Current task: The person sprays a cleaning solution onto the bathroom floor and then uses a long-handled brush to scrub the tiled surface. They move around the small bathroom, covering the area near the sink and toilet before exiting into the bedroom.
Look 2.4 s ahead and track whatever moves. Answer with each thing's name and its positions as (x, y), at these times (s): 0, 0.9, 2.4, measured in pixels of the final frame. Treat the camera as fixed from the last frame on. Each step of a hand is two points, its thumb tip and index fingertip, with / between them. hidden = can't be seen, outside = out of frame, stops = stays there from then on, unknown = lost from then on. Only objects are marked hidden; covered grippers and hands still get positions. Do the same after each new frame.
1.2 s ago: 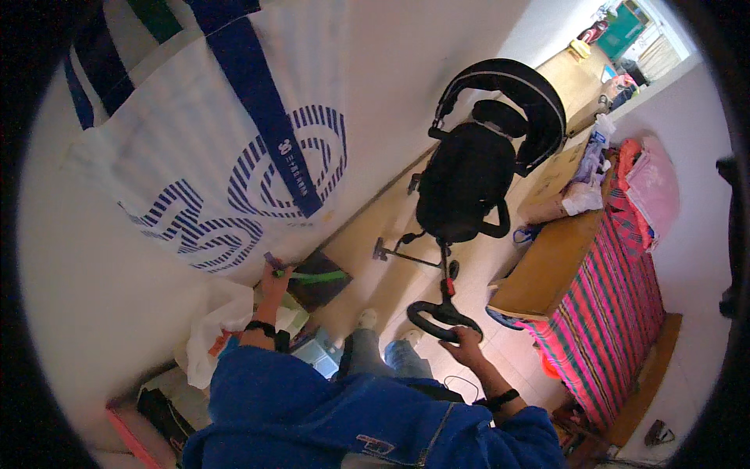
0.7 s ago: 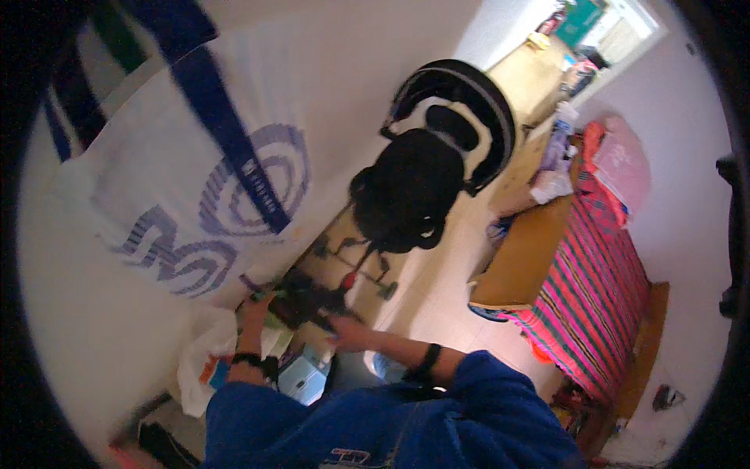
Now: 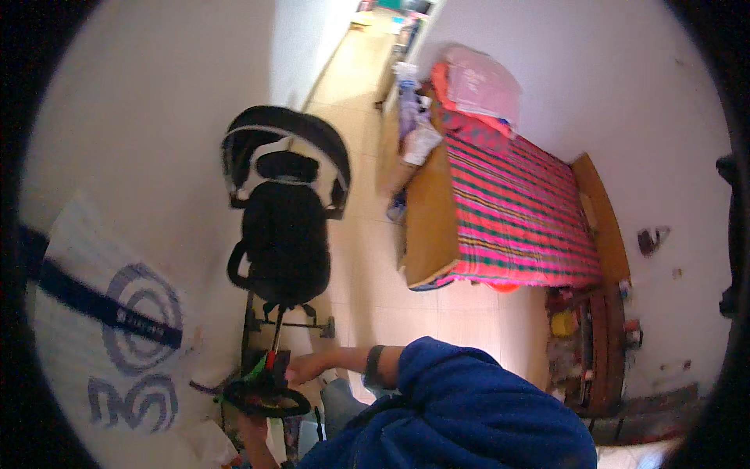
left hand: (241, 400)/(247, 392) (396, 387)/(392, 384) (514, 357)/(506, 359)
right hand: (293, 387)/(297, 383) (449, 410)/(445, 415) (551, 390)/(544, 394)

